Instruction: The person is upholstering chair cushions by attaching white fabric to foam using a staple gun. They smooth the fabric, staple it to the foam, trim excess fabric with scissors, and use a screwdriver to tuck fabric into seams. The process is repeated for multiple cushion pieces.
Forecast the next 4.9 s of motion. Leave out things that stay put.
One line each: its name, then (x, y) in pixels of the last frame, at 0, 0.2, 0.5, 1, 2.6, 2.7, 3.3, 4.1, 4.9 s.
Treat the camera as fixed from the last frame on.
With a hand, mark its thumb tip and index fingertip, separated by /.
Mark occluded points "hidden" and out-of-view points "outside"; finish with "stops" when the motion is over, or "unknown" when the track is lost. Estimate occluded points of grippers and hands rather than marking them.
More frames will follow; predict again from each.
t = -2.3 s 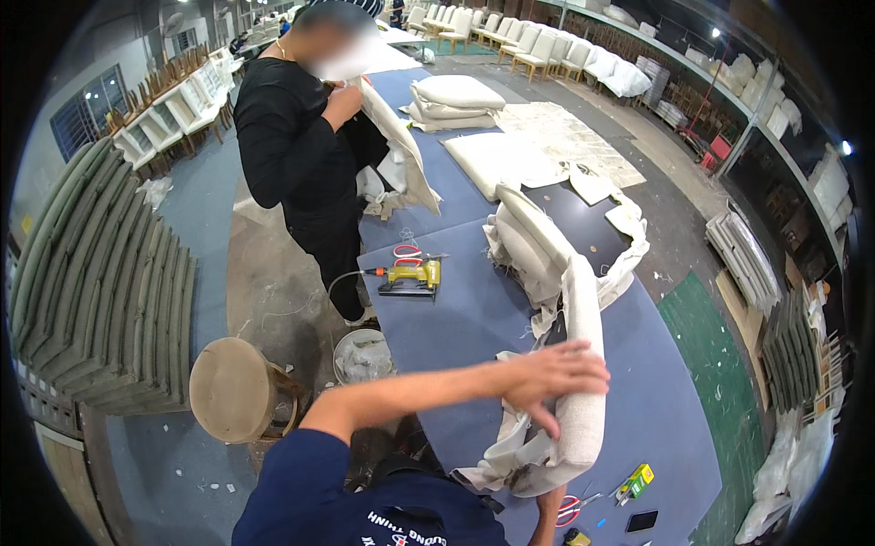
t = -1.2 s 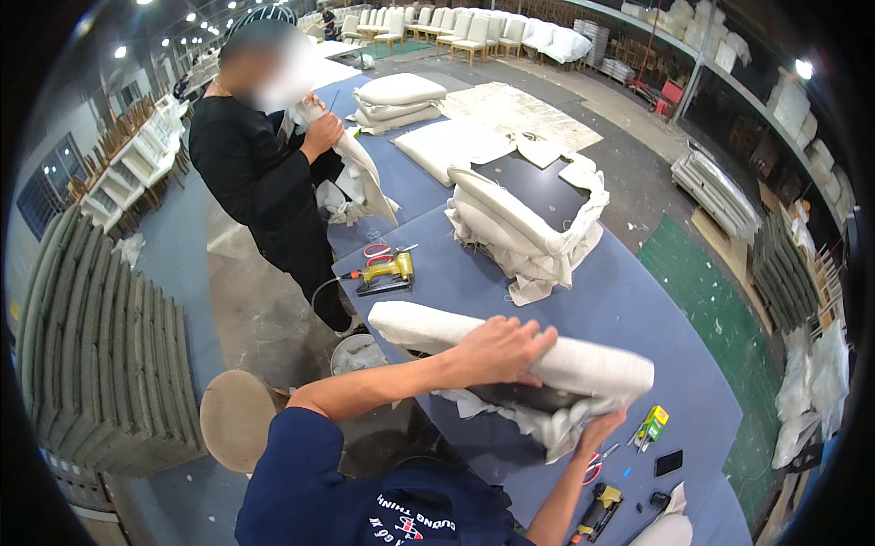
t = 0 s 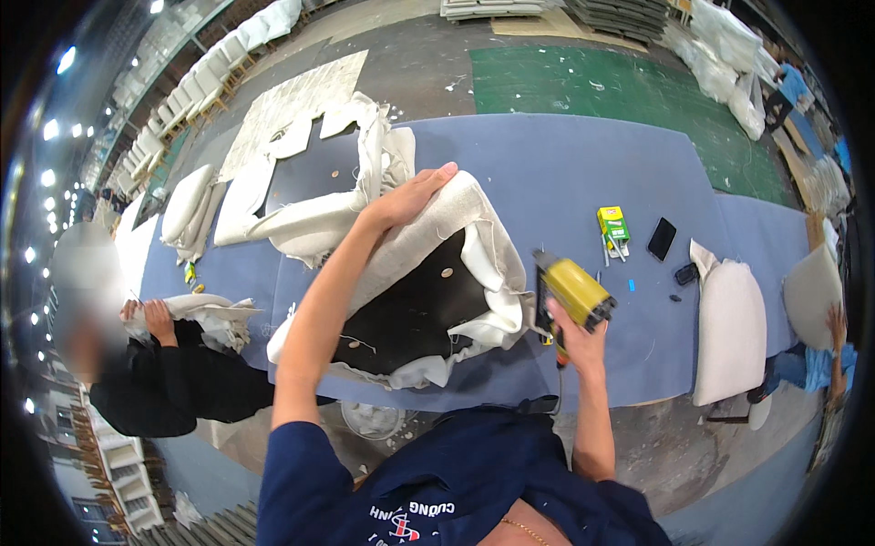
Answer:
white fabric-covered seat cushion: (410, 287) (405, 289) (432, 293) (447, 300) (420, 324) (422, 322) (408, 329) (399, 337) (396, 337)
yellow pneumatic staple gun: (571, 295) (522, 262) (565, 250) (590, 265) (496, 336) (497, 338) (343, 388) (317, 362) (379, 389)
left hand: (452, 164)/(442, 178) (454, 173)/(451, 177) (487, 210)/(484, 175) (502, 228)/(524, 182) (438, 272)/(468, 201) (440, 273)/(469, 200) (430, 229)/(431, 223) (423, 255)/(418, 204) (414, 293)/(421, 227)
right hand: (548, 305)/(557, 296) (490, 275)/(502, 260) (518, 268)/(522, 260) (522, 277)/(532, 263) (478, 313)/(490, 303) (478, 313)/(490, 304) (484, 292)/(488, 287) (465, 285)/(474, 277) (451, 332)/(464, 309)

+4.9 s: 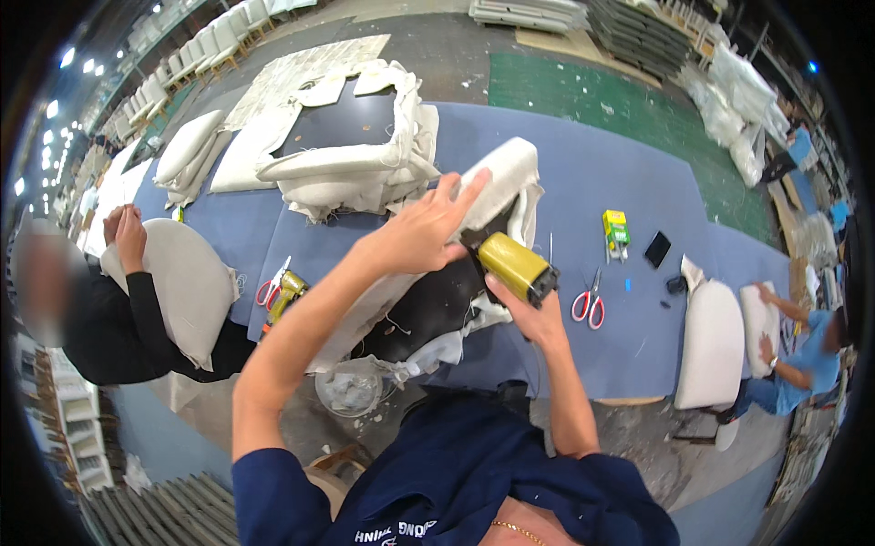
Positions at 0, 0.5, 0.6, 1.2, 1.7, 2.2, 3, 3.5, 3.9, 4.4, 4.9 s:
white fabric-covered seat cushion: (435, 280) (412, 273) (418, 270) (412, 281) (415, 274) (396, 254) (405, 259) (383, 273) (375, 269) (384, 270) (366, 285)
yellow pneumatic staple gun: (514, 266) (476, 298) (473, 285) (479, 256) (497, 307) (441, 279) (456, 308) (442, 346) (449, 315) (430, 348) (411, 353)
left hand: (458, 239)/(485, 172) (433, 191)/(434, 191) (431, 200)/(425, 188) (421, 235)/(431, 176) (406, 219)/(421, 201) (373, 244)/(368, 198) (391, 289)/(390, 211) (335, 280)/(357, 280) (358, 312)/(336, 267) (359, 339)/(350, 273) (316, 329)/(338, 329)
right hand: (488, 285)/(499, 267) (451, 303)/(459, 295) (447, 300)/(455, 290) (451, 271)/(460, 259) (464, 320)/(469, 309) (416, 297)/(424, 282) (429, 329)/(437, 311) (427, 363)/(428, 347) (419, 339)/(424, 324) (415, 367)/(419, 352) (400, 373)/(396, 351)

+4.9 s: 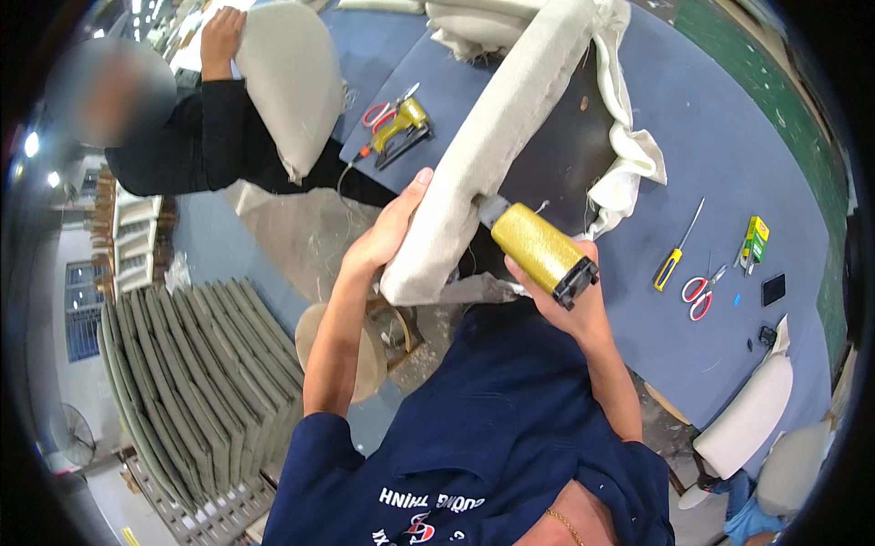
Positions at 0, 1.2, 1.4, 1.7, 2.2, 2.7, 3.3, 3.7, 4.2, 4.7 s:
white fabric-covered seat cushion: (513, 143) (498, 147) (502, 146) (502, 150) (539, 150) (629, 113) (646, 96) (694, 131) (684, 160) (677, 200)
yellow pneumatic staple gun: (540, 250) (539, 268) (525, 263) (528, 282) (575, 303) (607, 241) (594, 217) (702, 285) (675, 344) (807, 328)
left hand: (431, 172)/(455, 181) (413, 198)/(434, 188) (429, 221)/(414, 179) (439, 244)/(428, 175) (480, 250)/(479, 174) (546, 134)/(551, 126) (567, 101)/(561, 97) (644, 222)/(651, 175) (765, 149)/(755, 128) (726, 211)/(776, 163)
right hand: (515, 268)/(524, 239) (503, 281)/(506, 263) (491, 276)/(495, 258) (492, 291)/(493, 266) (528, 311)/(534, 280) (591, 258)/(601, 220) (607, 235)/(607, 194) (688, 287)/(695, 289) (672, 336)/(676, 338) (783, 328)/(801, 312)

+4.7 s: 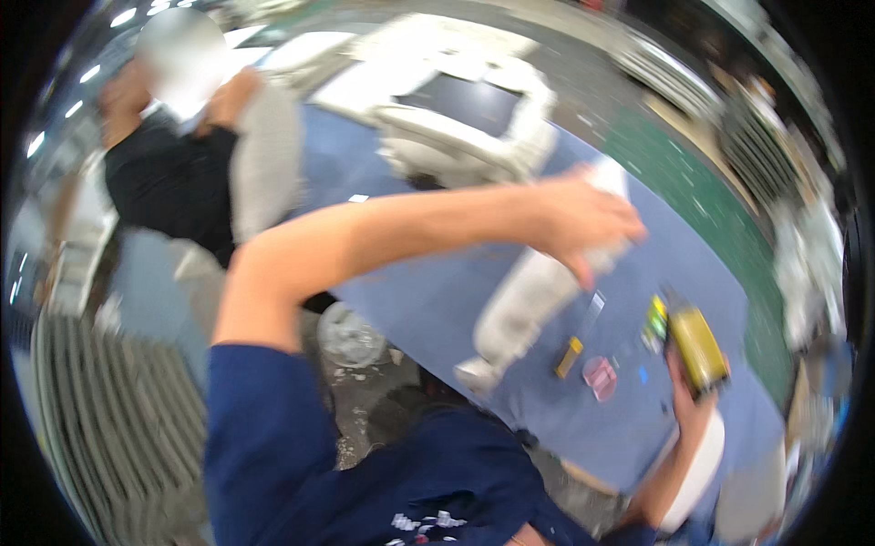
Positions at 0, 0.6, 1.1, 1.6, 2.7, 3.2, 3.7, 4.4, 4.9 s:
white fabric-covered seat cushion: (540, 280) (567, 272) (571, 268) (556, 251) (523, 280) (551, 294) (492, 290) (519, 279) (583, 307)
yellow pneumatic staple gun: (694, 348) (683, 309) (683, 302) (612, 387) stops
left hand: (583, 279)/(627, 231) (605, 258)/(643, 206) (601, 250)/(643, 199) (595, 301)/(593, 287) (395, 282)/(382, 257) (594, 273)/(591, 193) (513, 265)/(517, 201) (591, 253)/(611, 230) (594, 350)/(645, 324)
right hand: (671, 358)/(687, 339) (641, 336)/(655, 290) (630, 323)/(646, 289) (603, 394)/(616, 382) (663, 273)/(659, 258) (537, 311)/(600, 269) (529, 230)/(527, 202) (550, 263)/(571, 218) (617, 373)/(631, 367)

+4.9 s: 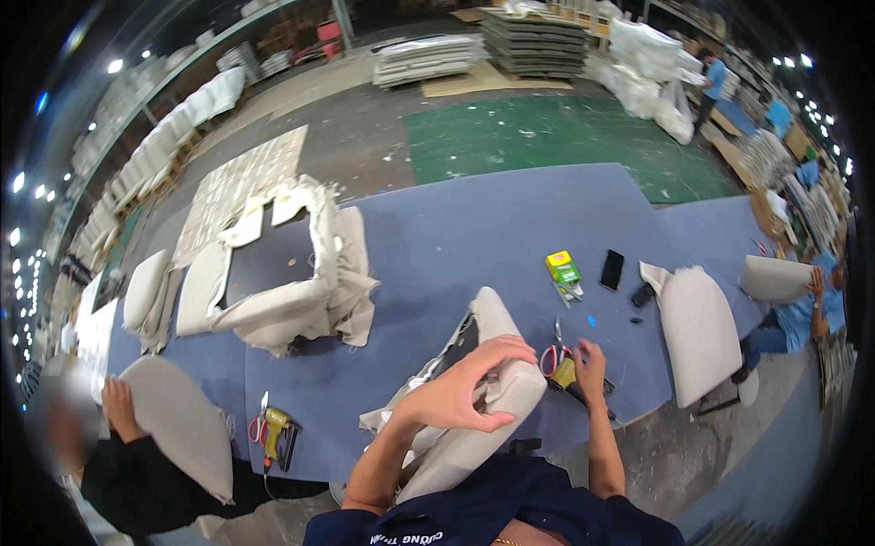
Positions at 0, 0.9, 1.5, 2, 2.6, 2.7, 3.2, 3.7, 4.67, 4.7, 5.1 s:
white fabric-covered seat cushion: (465, 396) (411, 406) (408, 402) (421, 394) (388, 412) (379, 396) (394, 375) (436, 437) (424, 426) stops
yellow pneumatic staple gun: (574, 382) (619, 348) (532, 463) (458, 453) (565, 380) (576, 376) (597, 391) stops
yellow-handled screwdriver: (503, 405) (503, 405) (503, 405) (503, 405) (503, 405) (503, 405) (516, 363) (552, 360) (478, 326) stops
left hand: (503, 417)/(532, 359) (455, 419)/(457, 338) (445, 418)/(450, 337) (439, 423)/(433, 332) (355, 474)/(309, 394) (348, 466)/(282, 413) (365, 452)/(304, 424) (380, 391)/(374, 355) (451, 422)/(445, 389) stops
right hand: (571, 359)/(579, 343) (606, 359)/(602, 352) (515, 473)/(504, 423) (484, 476)/(484, 436) (563, 401)/(564, 377) (576, 394)/(579, 372) (505, 391)/(518, 375) (529, 386)/(525, 385) (489, 328)/(486, 334) (492, 325)/(489, 331) (484, 321)/(482, 325)

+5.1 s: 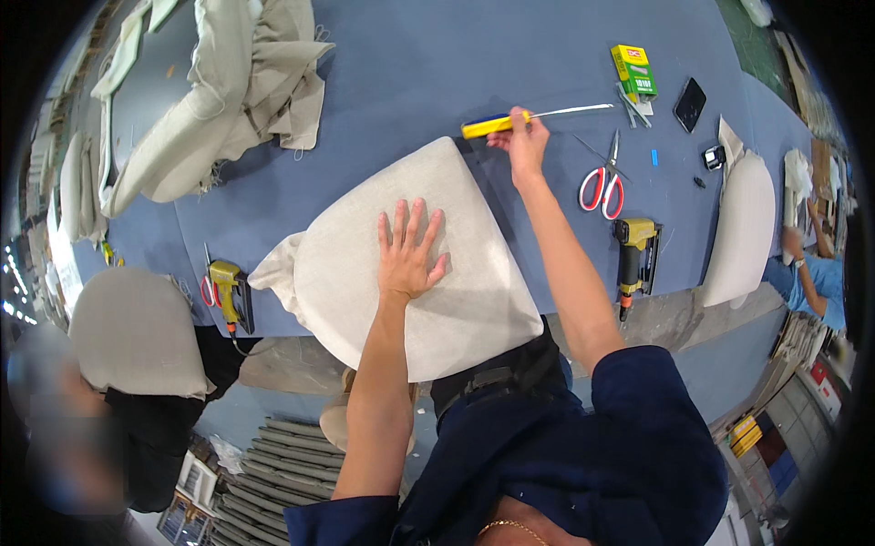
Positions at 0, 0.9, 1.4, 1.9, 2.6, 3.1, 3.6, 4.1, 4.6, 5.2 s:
white fabric-covered seat cushion: (410, 266) (430, 276) (438, 284) (437, 286) (402, 265) (417, 275) (422, 271) (426, 255) (424, 245) (425, 236)
yellow-handled screwdriver: (517, 121) (597, 290) (593, 318) (587, 319) (568, 220) stops
thin metal upholstery needle: (602, 156) (602, 156) (602, 156) (602, 156) (602, 156) (612, 171) (548, 326) (575, 161) (557, 131) (595, 136)
left hand: (443, 258)/(439, 212) (434, 249)/(433, 207) (432, 247)/(433, 208) (431, 245)/(432, 207) (358, 343)/(321, 344) (353, 248)/(318, 222) (377, 193)/(342, 168) (291, 258)/(284, 253) (461, 249)/(468, 211) (456, 253)/(468, 214)
right hand: (510, 109)/(504, 114) (591, 277)/(590, 275) (589, 306)/(583, 307) (586, 308)/(579, 307) (573, 204)/(578, 192) (605, 194)/(606, 200) (544, 325)/(536, 327) (575, 188)/(557, 194) (532, 147)/(543, 153) (520, 141)/(532, 138)

